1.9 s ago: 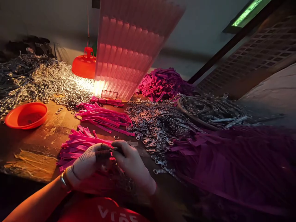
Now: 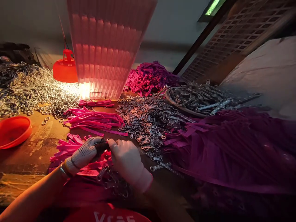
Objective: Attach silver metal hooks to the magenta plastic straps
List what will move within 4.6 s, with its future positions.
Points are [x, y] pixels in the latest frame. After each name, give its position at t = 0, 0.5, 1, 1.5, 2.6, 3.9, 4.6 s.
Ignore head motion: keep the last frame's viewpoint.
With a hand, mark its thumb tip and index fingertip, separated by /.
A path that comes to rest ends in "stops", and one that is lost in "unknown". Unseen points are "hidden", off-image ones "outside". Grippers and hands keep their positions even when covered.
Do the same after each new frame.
silver metal hook: [108, 141] [106, 143] [107, 151] [119, 151] hidden hidden hidden
magenta plastic strap: [104, 154] [104, 161] [101, 166] [97, 149] hidden hidden hidden
silver metal hook: hidden hidden hidden hidden [119, 147] [94, 141] [85, 148]
left hand: [107, 145]/[103, 151] [103, 155]/[107, 154] [104, 155]/[103, 161] unknown
right hand: [113, 147]/[110, 143] [110, 148]/[108, 144] [109, 155]/[110, 154] [121, 153]/[124, 151] [123, 147]/[118, 144] [94, 142]/[97, 148] [84, 149]/[91, 154]

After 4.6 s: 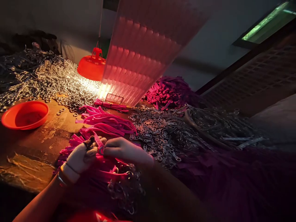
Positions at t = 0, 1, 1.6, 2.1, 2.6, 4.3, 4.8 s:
silver metal hook: [103, 150] [117, 169] [119, 170] [121, 179] [134, 178] hidden hidden
magenta plastic strap: [99, 143] [111, 195] [107, 214] [105, 210] [107, 167] hidden hidden
silver metal hook: hidden hidden hidden hidden hidden [118, 180] [121, 160]
left hand: [97, 142]/[100, 141] [113, 169]/[109, 178] [119, 183]/[120, 185] [115, 185]/[116, 190] [81, 158]/[90, 150] [121, 181]/[123, 164] [123, 157]/[121, 147]
right hand: [103, 150]/[107, 157] [121, 172]/[115, 162] [126, 175]/[121, 166] [121, 182]/[124, 182] [132, 181]/[137, 178] [120, 181]/[123, 191] [122, 164]/[119, 166]

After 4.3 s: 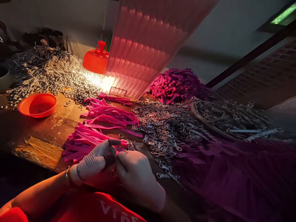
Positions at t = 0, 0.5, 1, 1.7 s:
silver metal hook: [116, 157] [120, 141] [145, 138] [126, 131]
magenta plastic strap: hidden hidden [108, 115] [125, 127]
left hand: [119, 156]/[121, 145] [121, 138]/[120, 131] [121, 124]/[122, 125] [130, 127]/[124, 131]
right hand: [118, 158]/[121, 166] [121, 144]/[118, 146] [148, 139]/[143, 136] [130, 133]/[126, 130]

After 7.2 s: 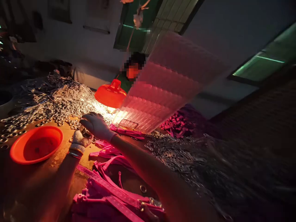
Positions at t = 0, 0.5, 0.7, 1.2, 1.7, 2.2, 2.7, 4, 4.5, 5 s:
handful of metal rings: hidden [83, 127] [82, 130] [108, 153] [144, 189] [168, 220] hidden hidden [136, 202] outside
silver metal hook: hidden hidden hidden [167, 159] [161, 199] [171, 195] [176, 219] hidden [151, 210] [175, 220]
magenta plastic strap: hidden hidden hidden hidden hidden hidden hidden [115, 162] [147, 201] outside
right hand: [80, 120]/[82, 120] [176, 168]/[172, 167] [174, 171]/[169, 164] [169, 158]/[166, 161] [164, 201]/[158, 198] [177, 202]/[166, 190] [179, 221]/outside [119, 161]/[120, 162] [155, 212]/[153, 221] outside/[167, 207]

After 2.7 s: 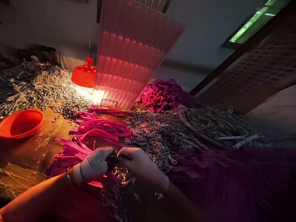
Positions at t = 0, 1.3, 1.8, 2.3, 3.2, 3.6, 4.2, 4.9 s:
handful of metal rings: hidden hidden [92, 153] [101, 165] hidden hidden [106, 154] [102, 152]
silver metal hook: [117, 158] hidden [100, 155] [114, 158] [116, 153] [104, 151] hidden hidden
magenta plastic strap: hidden [85, 132] [100, 151] [110, 171] [109, 172] [99, 164] hidden hidden
silver metal hook: hidden hidden hidden hidden hidden hidden [139, 154] [113, 139]
left hand: [115, 159]/[113, 163] [86, 144]/[90, 144] [96, 146]/[100, 144] [109, 154]/[107, 159] [115, 160]/[113, 165] [92, 158]/[99, 158] [109, 149]/[115, 141] [106, 144]/[111, 145]
right hand: [120, 159]/[118, 163] [89, 131]/[91, 133] [102, 156]/[100, 161] [119, 159]/[113, 153] [118, 162]/[115, 158] [98, 161]/[104, 157] [141, 154]/[136, 151] [111, 141]/[111, 138]

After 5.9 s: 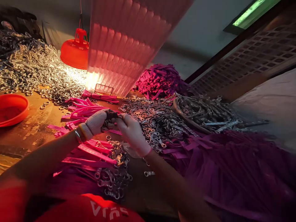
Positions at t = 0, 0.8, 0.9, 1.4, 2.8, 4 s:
handful of metal rings: [108, 122] [95, 139] [93, 139] [87, 146] hidden [98, 145]
silver metal hook: [118, 117] [111, 127] [109, 142] [109, 144] [116, 148] hidden
magenta plastic strap: hidden [99, 120] [102, 133] [96, 158] [95, 143] hidden
left hand: [118, 116]/[117, 118] [102, 130]/[105, 130] [98, 128]/[100, 129] [94, 134]/[95, 136] [77, 136]/[79, 133] [103, 136]/[105, 132]
right hand: [118, 119]/[116, 124] [112, 130]/[111, 136] [111, 143]/[112, 152] [105, 159]/[98, 152] [110, 155]/[116, 152] [111, 141]/[107, 134]

